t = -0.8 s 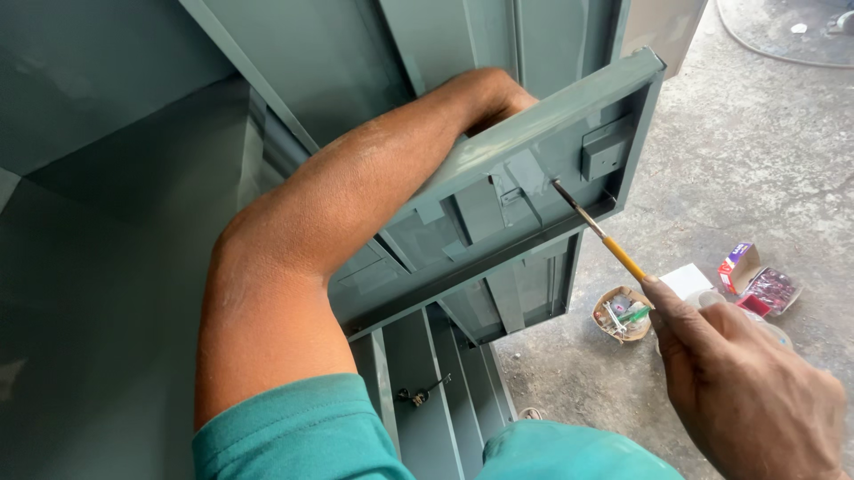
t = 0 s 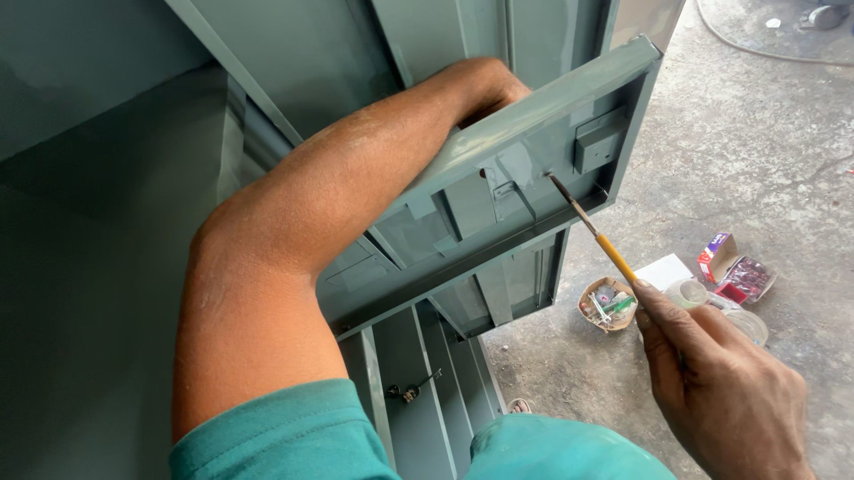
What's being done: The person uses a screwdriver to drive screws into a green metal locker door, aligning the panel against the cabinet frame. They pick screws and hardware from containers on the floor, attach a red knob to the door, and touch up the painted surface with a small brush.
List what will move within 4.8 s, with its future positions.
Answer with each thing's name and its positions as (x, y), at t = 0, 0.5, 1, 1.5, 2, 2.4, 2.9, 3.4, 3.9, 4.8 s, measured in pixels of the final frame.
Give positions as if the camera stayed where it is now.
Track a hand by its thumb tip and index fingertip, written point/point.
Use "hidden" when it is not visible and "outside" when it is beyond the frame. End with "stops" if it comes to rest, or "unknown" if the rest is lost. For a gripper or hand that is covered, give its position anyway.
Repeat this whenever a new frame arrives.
yellow screwdriver with green handle: (614, 253) (620, 252) (625, 256) (617, 254) (621, 260) (606, 273) (645, 270) (627, 262) (615, 257) (598, 252)
green metal locker door: (488, 197) (495, 196) (499, 198) (491, 197) (481, 200) (483, 198) (471, 200) (447, 203) (437, 204) (436, 205)
right hand: (645, 330)/(642, 288) (654, 326)/(647, 283) (668, 343)/(661, 287) (657, 336)/(649, 287) (662, 315)/(663, 300) (648, 306)/(632, 299) (688, 332)/(689, 296) (672, 320)/(679, 285) (648, 316)/(656, 283) (632, 318)/(615, 275)

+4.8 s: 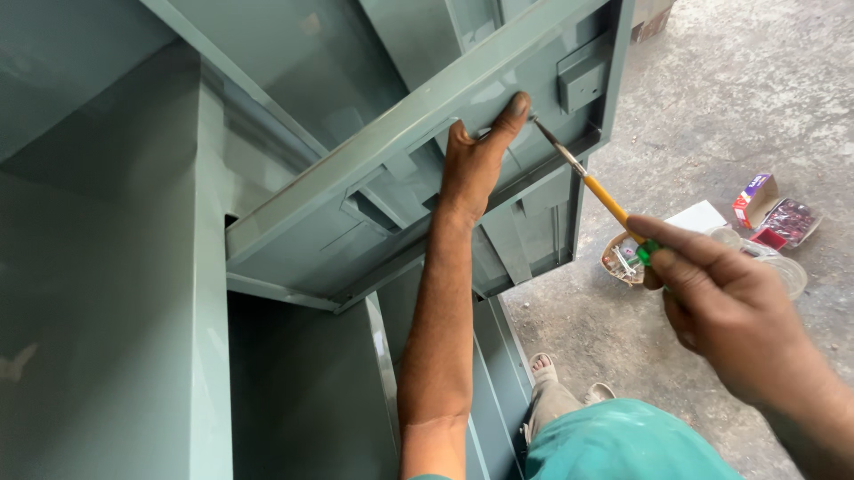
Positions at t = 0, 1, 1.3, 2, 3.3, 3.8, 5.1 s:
yellow screwdriver with green handle: (607, 201) (620, 198) (619, 200) (619, 185) (621, 176) (613, 171) (622, 179)
left hand: (522, 104)/(527, 102) (531, 99)/(536, 104) (531, 100)/(537, 97) (534, 106)/(539, 94) (517, 95)/(520, 94) (509, 98)/(515, 103) (441, 86)/(465, 78)
right hand: (644, 270)/(625, 225) (657, 261)/(660, 226) (653, 261)/(652, 224) (667, 241)/(652, 206) (669, 223)/(671, 200) (664, 239)/(645, 201) (680, 247)/(659, 202)

